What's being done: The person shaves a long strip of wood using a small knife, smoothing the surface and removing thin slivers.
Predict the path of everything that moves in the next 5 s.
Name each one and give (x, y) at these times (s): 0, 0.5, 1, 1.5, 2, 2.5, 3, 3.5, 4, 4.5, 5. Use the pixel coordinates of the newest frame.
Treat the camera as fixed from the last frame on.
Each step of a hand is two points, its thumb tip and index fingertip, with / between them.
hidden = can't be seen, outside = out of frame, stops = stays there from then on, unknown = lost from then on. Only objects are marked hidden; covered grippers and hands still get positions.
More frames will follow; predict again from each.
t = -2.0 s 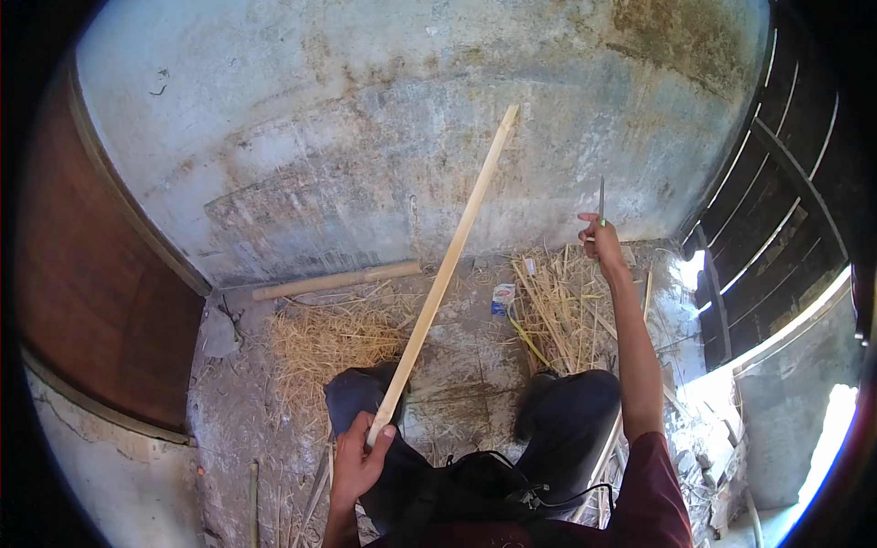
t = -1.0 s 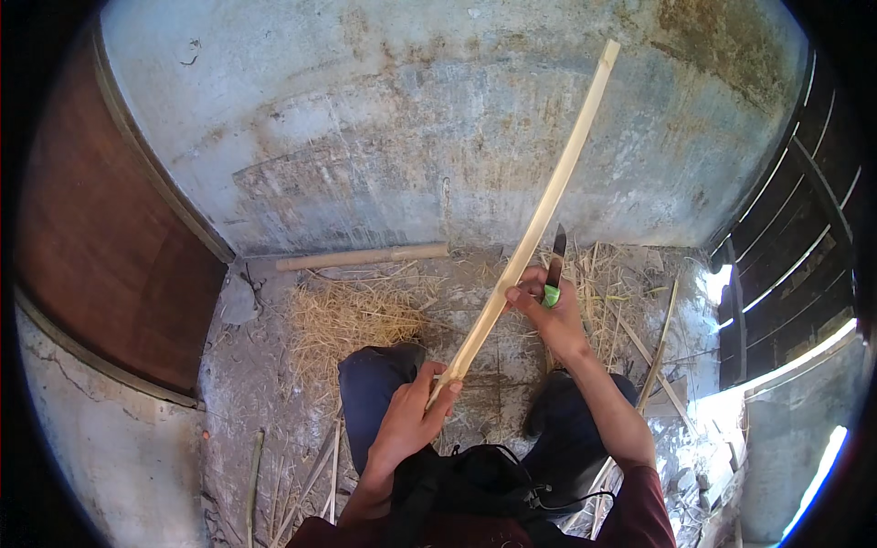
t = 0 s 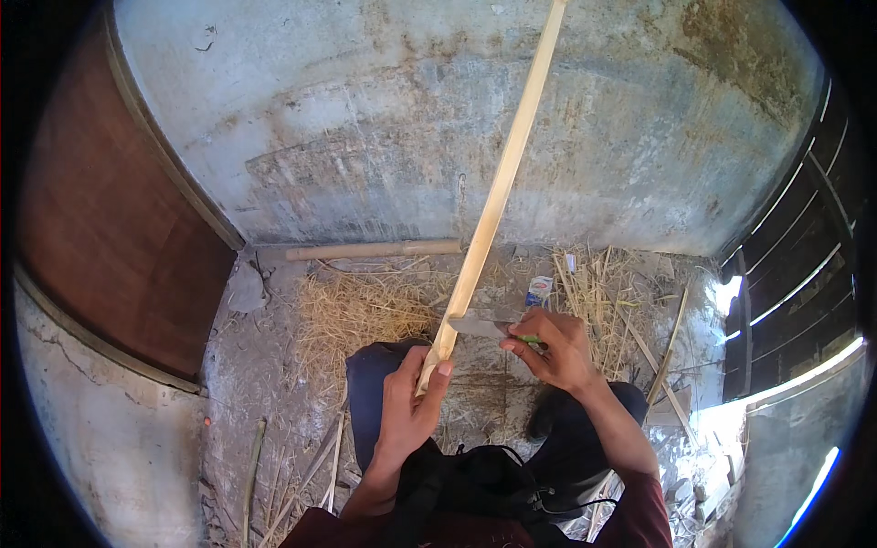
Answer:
long pale bamboo strip: (485, 233) (472, 220) (480, 217) (479, 217) (482, 216) (478, 216) (471, 216) (473, 227) (477, 226) (473, 228) (478, 234)
small green-handled knife: (504, 332) (494, 344) (495, 351) (492, 355) (493, 356) (496, 352) (491, 353) (510, 327) (495, 351) (494, 347) (517, 315)
left hand: (447, 363)/(444, 367) (440, 358)/(433, 359) (442, 353)/(431, 363) (445, 358)/(431, 368) (445, 354)/(431, 367) (442, 355)/(429, 367) (438, 361)/(426, 375) (438, 373)/(429, 378) (441, 370)/(434, 377) (439, 369)/(428, 381) (439, 382)/(429, 387)
right hand: (504, 345)/(518, 333) (499, 357)/(512, 351) (495, 363)/(510, 358) (493, 367)/(506, 363) (494, 366)/(511, 367) (495, 361)/(514, 369) (494, 361)/(512, 367) (520, 333)/(532, 332) (500, 361)/(513, 356) (497, 356)/(511, 354) (526, 322)/(539, 323)

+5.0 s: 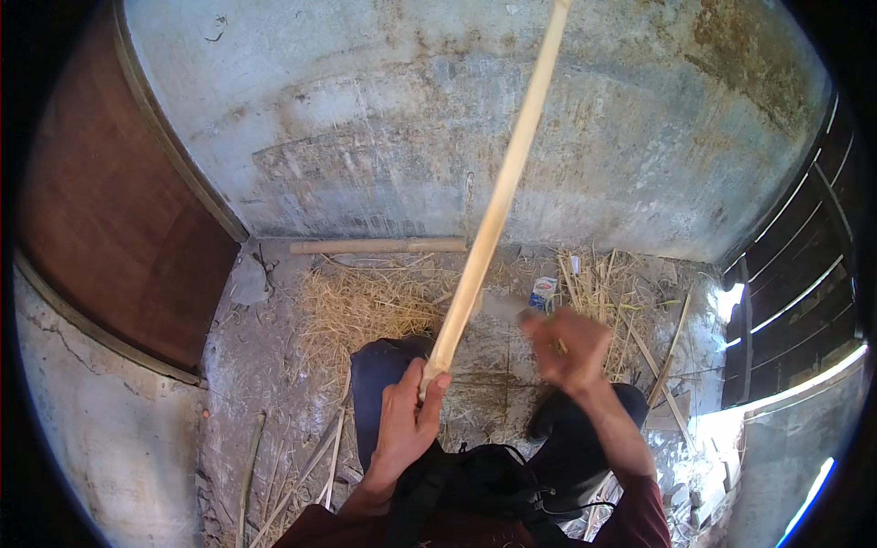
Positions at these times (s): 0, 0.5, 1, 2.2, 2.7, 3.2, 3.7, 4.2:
long pale bamboo strip: (489, 233) (509, 258) (497, 240) (523, 247) (519, 247) (515, 251) (515, 266) (514, 263)
small green-handled knife: (526, 315) (539, 305) (509, 328) (531, 321) (540, 310) (571, 282) (623, 243) (538, 309)
left hand: (447, 380)/(436, 385) (455, 384)/(447, 398) (448, 372)/(444, 383) (456, 390)/(451, 400) (453, 392)/(451, 401) (447, 394)/(443, 409) (441, 399)/(437, 412) (448, 391)/(443, 401)
right hand: (535, 322)/(548, 324) (542, 311)/(562, 285) (518, 337)/(523, 313) (529, 330)/(545, 329) (539, 318)/(557, 319) (558, 291)/(571, 293) (617, 251)/(624, 256) (518, 318)/(526, 287)

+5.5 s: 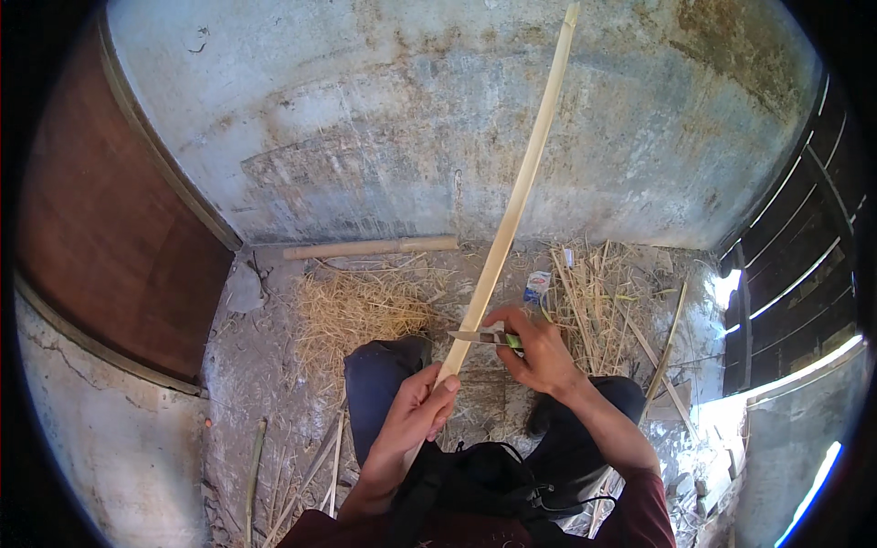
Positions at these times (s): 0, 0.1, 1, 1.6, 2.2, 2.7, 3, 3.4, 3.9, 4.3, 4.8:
long pale bamboo strip: (499, 252) (504, 246) (500, 234) (524, 229) (525, 229) (517, 229) stops
small green-handled knife: (491, 338) (502, 341) (474, 379) (478, 385) (475, 385) (475, 381) (473, 384) (472, 383) (473, 378) (471, 378) (475, 369)
left hand: (453, 375)/(453, 396) (461, 378)/(458, 395) (478, 389)/(454, 379) (482, 400)/(460, 383) (479, 394)/(470, 387) (468, 397)/(466, 386) (467, 393)/(459, 393) (464, 387)/(460, 394) (460, 385)/(458, 396) (460, 382)/(455, 400) (457, 380)/(449, 409)
right hand: (499, 344)/(500, 320) (500, 346)/(494, 327) (475, 392)/(486, 362) (478, 401)/(489, 382) (478, 399)/(486, 384) (477, 394)/(493, 380) (475, 398)/(493, 385) (474, 397)/(486, 383) (476, 389)/(487, 376) (473, 392)/(488, 380) (477, 382)/(494, 374)

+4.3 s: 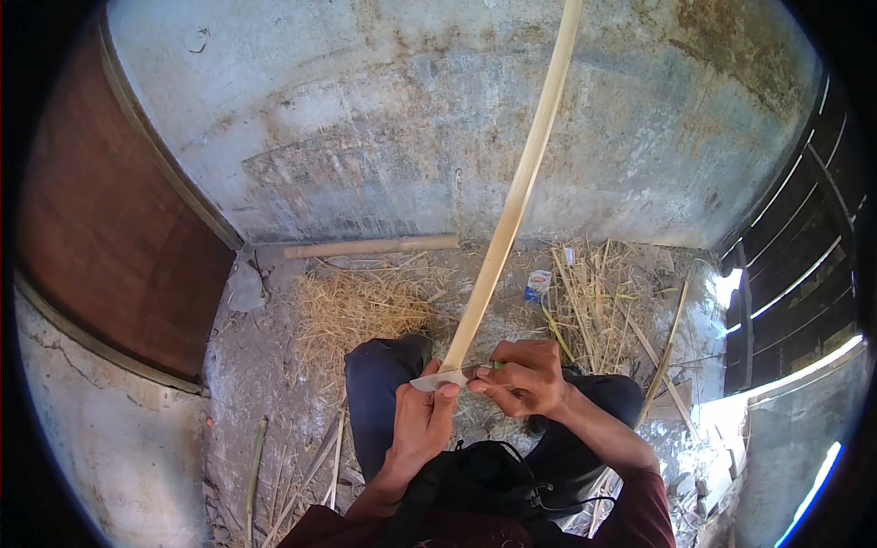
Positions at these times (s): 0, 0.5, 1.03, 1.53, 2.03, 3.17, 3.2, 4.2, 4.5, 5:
long pale bamboo strip: (508, 227) (509, 229) (517, 240) (516, 238) (510, 230) (519, 251) (520, 250) (524, 295) (530, 299) (512, 283)
small green-handled knife: (469, 375) (472, 366) (526, 300) (495, 345) (476, 358) (536, 284) (535, 286) (592, 222) (608, 206) (594, 177)
left hand: (457, 379)/(453, 398) (455, 378)/(447, 407) (474, 390)/(461, 377) (468, 376)/(460, 367) (469, 380)/(459, 363) (464, 398)/(447, 393) (464, 399)/(447, 394) (447, 438)/(431, 426) (441, 445)/(427, 434) (430, 436)/(419, 431)
right hand: (471, 389)/(485, 378) (474, 380)/(491, 372) (512, 315)/(528, 319) (490, 353)/(507, 351) (476, 370)/(490, 364) (522, 302)/(545, 308) (525, 298)/(547, 305) (589, 230)/(602, 247) (607, 209)/(618, 227) (592, 180)/(607, 185)

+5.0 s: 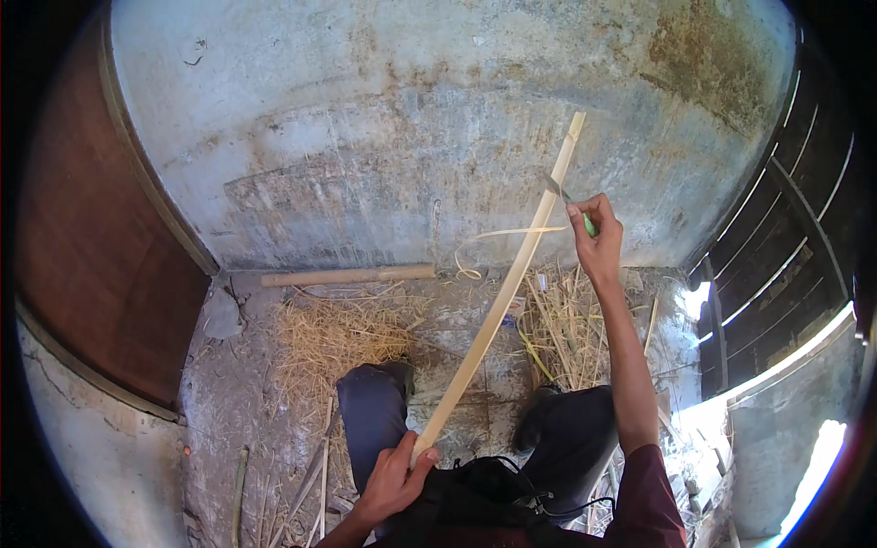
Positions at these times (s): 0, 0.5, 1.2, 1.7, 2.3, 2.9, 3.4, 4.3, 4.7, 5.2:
long pale bamboo strip: (502, 304) (502, 307) (493, 321) (496, 324) (503, 348) (496, 368) (494, 378) (437, 381) (424, 362) (414, 356)
small green-handled knife: (573, 205) (569, 241) (552, 258) (538, 280) (550, 273) (581, 246) (585, 250) (577, 267) (526, 313) (570, 282)
left hand: (434, 451)/(421, 448) (423, 447)/(406, 441) (491, 339)/(479, 326) (491, 337)/(487, 363) (497, 356)/(488, 387) (485, 381)/(474, 410) (485, 386)/(474, 415) (443, 378)/(431, 402) (431, 364)/(418, 377) (419, 357)/(407, 370)
right hand: (571, 209)/(584, 212) (555, 232)/(545, 230) (532, 264)/(529, 262) (538, 279)/(536, 277) (545, 269)/(551, 274) (572, 247)/(570, 247) (582, 248)/(577, 235) (565, 270)/(550, 272) (507, 306)/(500, 313) (562, 282)/(565, 277)

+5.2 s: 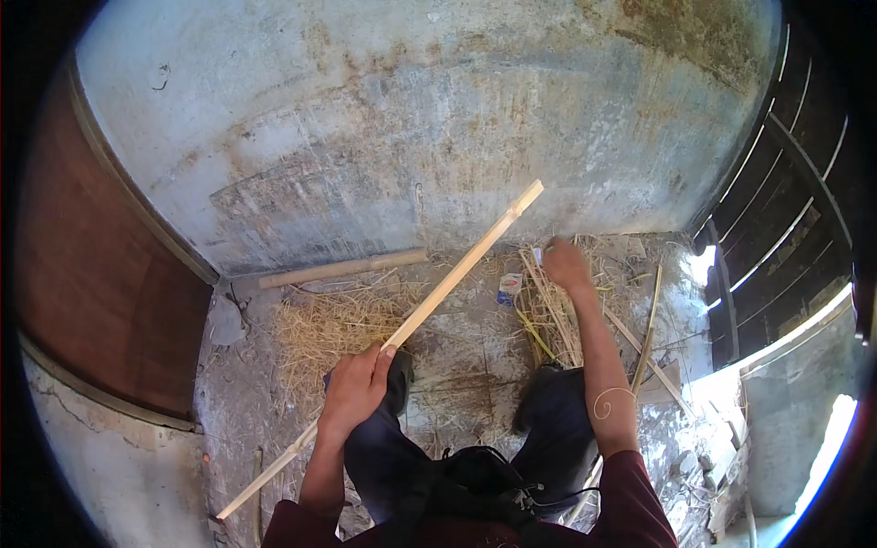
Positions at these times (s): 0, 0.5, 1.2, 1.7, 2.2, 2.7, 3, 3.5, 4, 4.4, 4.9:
long pale bamboo strip: (388, 349) (367, 362) (342, 320) (362, 307) (349, 295) (347, 287) (334, 244) (305, 181) (352, 171) (486, 187) (519, 187)
small green-handled knife: (559, 256) (508, 261) (501, 275) (506, 277) (508, 270) (511, 267) (504, 252) (468, 278) (529, 232) (524, 249) (542, 246)
thin curled wood shaving: (607, 403) (607, 403) (607, 403) (615, 392) (639, 385) hidden hidden hidden hidden hidden hidden
left hand: (391, 350)/(383, 364) (398, 343)/(386, 355) (424, 327)/(412, 299) (612, 402)/(612, 377) (621, 381)/(631, 364) (669, 384)/(691, 350) (491, 328)/(488, 321) (411, 251)/(412, 229) (414, 271)/(434, 274) (470, 302)/(484, 314) (481, 294)/(482, 308)
right hand: (549, 258)/(553, 251) (516, 267)/(500, 239) (487, 289)/(491, 277) (491, 293)/(500, 283) (492, 285)/(499, 278) (493, 283)/(501, 278) (489, 276)/(497, 277) (448, 297)/(450, 302) (500, 238)/(483, 228) (488, 253)/(483, 235) (501, 246)/(502, 241)

